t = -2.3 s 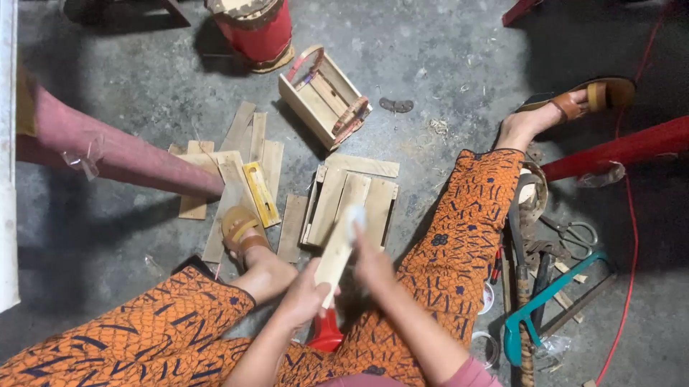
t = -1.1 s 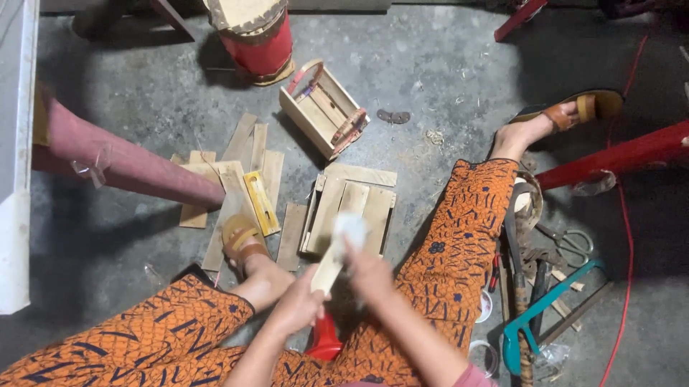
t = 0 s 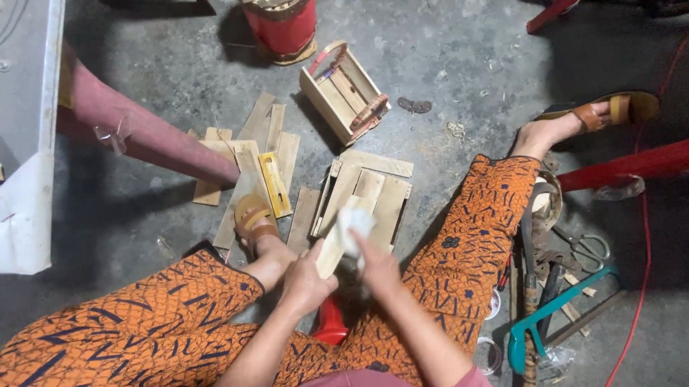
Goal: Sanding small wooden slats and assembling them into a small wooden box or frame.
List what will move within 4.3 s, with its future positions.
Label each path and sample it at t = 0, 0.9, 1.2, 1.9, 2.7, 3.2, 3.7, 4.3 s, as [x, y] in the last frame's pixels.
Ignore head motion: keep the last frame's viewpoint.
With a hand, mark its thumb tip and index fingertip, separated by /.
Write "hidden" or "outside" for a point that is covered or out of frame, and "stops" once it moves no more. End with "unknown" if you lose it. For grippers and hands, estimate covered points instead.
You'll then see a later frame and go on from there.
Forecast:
pale wooden slat: [338, 241] [343, 248] [335, 237] [338, 245] [357, 248] [328, 233] [333, 256] [342, 277]
piece of sandpaper, maroon with white back: [353, 229] [374, 216] [338, 256] [401, 209] [394, 213] [384, 229] [353, 244] [399, 220]
left hand: [334, 282]/[323, 244] [323, 292]/[321, 253] [325, 280]/[317, 248] [318, 289]/[318, 249] [316, 275]/[330, 244] [344, 254]/[323, 232] [338, 275]/[338, 248] [336, 294]/[344, 264]
right hand: [364, 258]/[349, 227] [380, 249]/[367, 213] [349, 274]/[330, 255] [397, 236]/[395, 203] [402, 223]/[406, 220] [379, 237]/[391, 204] [352, 252]/[344, 240] [396, 229]/[392, 196]

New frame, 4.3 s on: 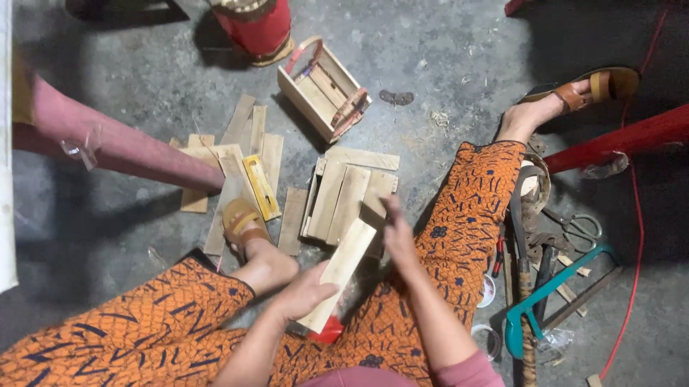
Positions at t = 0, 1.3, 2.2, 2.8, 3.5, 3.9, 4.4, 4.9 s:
pale wooden slat: [337, 275] [341, 261] [333, 275] [337, 265] [328, 243] [338, 254] [338, 251] [339, 263]
piece of sandpaper, maroon with white back: [392, 216] [373, 230] [349, 241] [338, 265] [347, 249] [342, 252] [386, 226] [356, 222]
left hand: [331, 293]/[338, 262] [321, 264]/[342, 271] [317, 251]/[345, 266] [311, 250]/[337, 268] [335, 269]/[335, 255] [338, 273]/[345, 260] [326, 273]/[336, 254] [329, 281]/[340, 259]
right hand: [389, 225]/[383, 193] [384, 231]/[373, 215] [338, 247]/[330, 241] [324, 283]/[311, 266] [352, 248]/[358, 225] [338, 254]/[330, 250] [384, 236]/[382, 226] [363, 253]/[357, 216]

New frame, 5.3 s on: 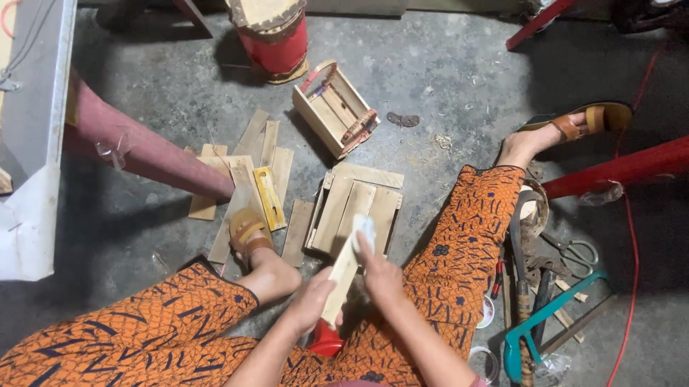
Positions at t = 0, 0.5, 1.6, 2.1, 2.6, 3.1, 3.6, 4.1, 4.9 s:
pale wooden slat: [342, 276] [337, 287] [336, 276] [336, 275] [335, 254] [325, 261] [327, 255] [321, 255] [318, 251]
piece of sandpaper, maroon with white back: [363, 234] [369, 245] [347, 251] [357, 247] [387, 234] [341, 245] [327, 255] [337, 242] [349, 232]
left hand: [332, 283]/[346, 269] [319, 265]/[342, 281] [325, 298]/[335, 278] [326, 300]/[329, 265] [329, 275]/[320, 252] [299, 262]/[304, 266] [296, 261]/[306, 267] [296, 255]/[310, 276] [304, 264]/[311, 272]
right hand: [363, 259]/[358, 230] [374, 274]/[361, 242] [337, 260]/[333, 271] [352, 258]/[344, 253] [384, 249]/[384, 220] [335, 236]/[337, 246] [325, 251]/[326, 241] [348, 269]/[333, 243] [354, 262]/[344, 232]

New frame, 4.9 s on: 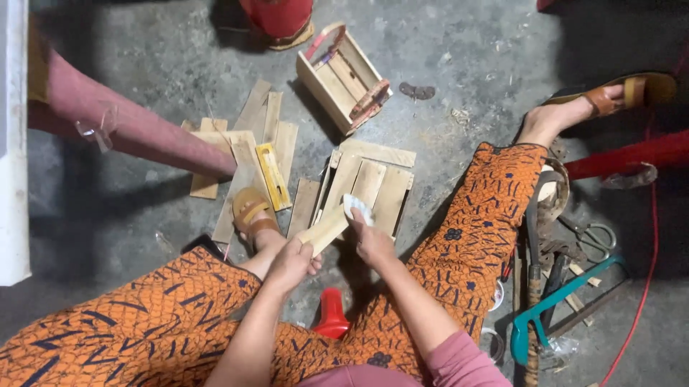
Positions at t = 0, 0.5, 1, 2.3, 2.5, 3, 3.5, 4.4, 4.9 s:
pale wooden slat: [325, 230] [332, 225] [336, 228] [333, 239] [338, 226] [334, 231] [340, 227] [342, 228] [337, 236]
piece of sandpaper, maroon with white back: [357, 210] [326, 228] [375, 205] [346, 210] [328, 234] [344, 207] [326, 234] [351, 220] [353, 208]
left hand: [311, 243]/[319, 251] [311, 251]/[314, 239] [312, 237]/[311, 234] [321, 258]/[319, 237] [318, 254]/[321, 240] [321, 252]/[319, 235] [319, 255]/[323, 241] [326, 255]/[332, 238] [332, 254]/[334, 243]
right hand: [361, 240]/[352, 209] [347, 251]/[324, 228] [379, 233]/[370, 205] [347, 223]/[350, 210] [320, 238]/[308, 238] [341, 221]/[346, 205] [327, 238]/[327, 229] [360, 239]/[350, 214] [359, 242]/[348, 197]

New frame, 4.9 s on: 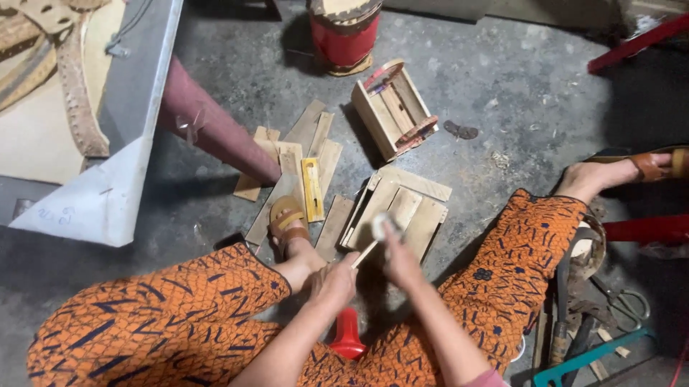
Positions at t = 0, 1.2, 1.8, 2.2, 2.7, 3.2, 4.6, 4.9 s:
pale wooden slat: [365, 253] [355, 251] [362, 247] [357, 240] [360, 245] stops
piece of sandpaper, maroon with white back: [385, 228] [378, 229] [398, 223] [368, 237] [363, 244] [390, 226] [391, 227] [390, 232]
left hand: [358, 270]/[360, 259] [347, 264]/[350, 258] [347, 260]/[350, 234] [341, 271]/[333, 235] [345, 271]/[335, 247] [349, 274]/[346, 258] [360, 266]/[330, 225] [345, 264]/[318, 228]
right hand: [385, 262]/[382, 217] [380, 260]/[371, 220] [394, 251]/[392, 221] [378, 269]/[369, 234] [370, 271]/[359, 247] [376, 251]/[382, 223] [396, 253]/[385, 230] [394, 257]/[387, 232]

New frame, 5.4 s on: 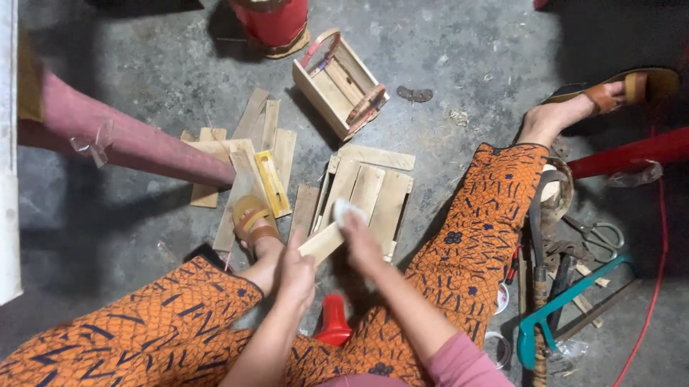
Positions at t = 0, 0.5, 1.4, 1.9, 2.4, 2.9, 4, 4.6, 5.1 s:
pale wooden slat: [325, 242] [322, 239] [323, 244] [326, 242] [326, 236] [328, 235] [332, 230] [334, 230] [331, 239]
piece of sandpaper, maroon with white back: [348, 215] [360, 209] [353, 229] [339, 245] [324, 259] [322, 256] [339, 244] [372, 215] [362, 216]
left hand: [312, 258]/[292, 229] [287, 243]/[283, 237] [296, 243]/[306, 235] [293, 244]/[303, 234] [295, 243]/[306, 235] [293, 242]/[303, 234] [308, 254]/[312, 250] [325, 257]/[302, 236] [324, 263]/[309, 238]
right hand: [341, 226]/[348, 211] [362, 241]/[363, 210] [350, 256]/[343, 226] [340, 274]/[331, 246] [328, 291]/[317, 255] [335, 283]/[319, 252] [333, 262]/[334, 235] [368, 238]/[371, 208] [366, 242]/[358, 214]

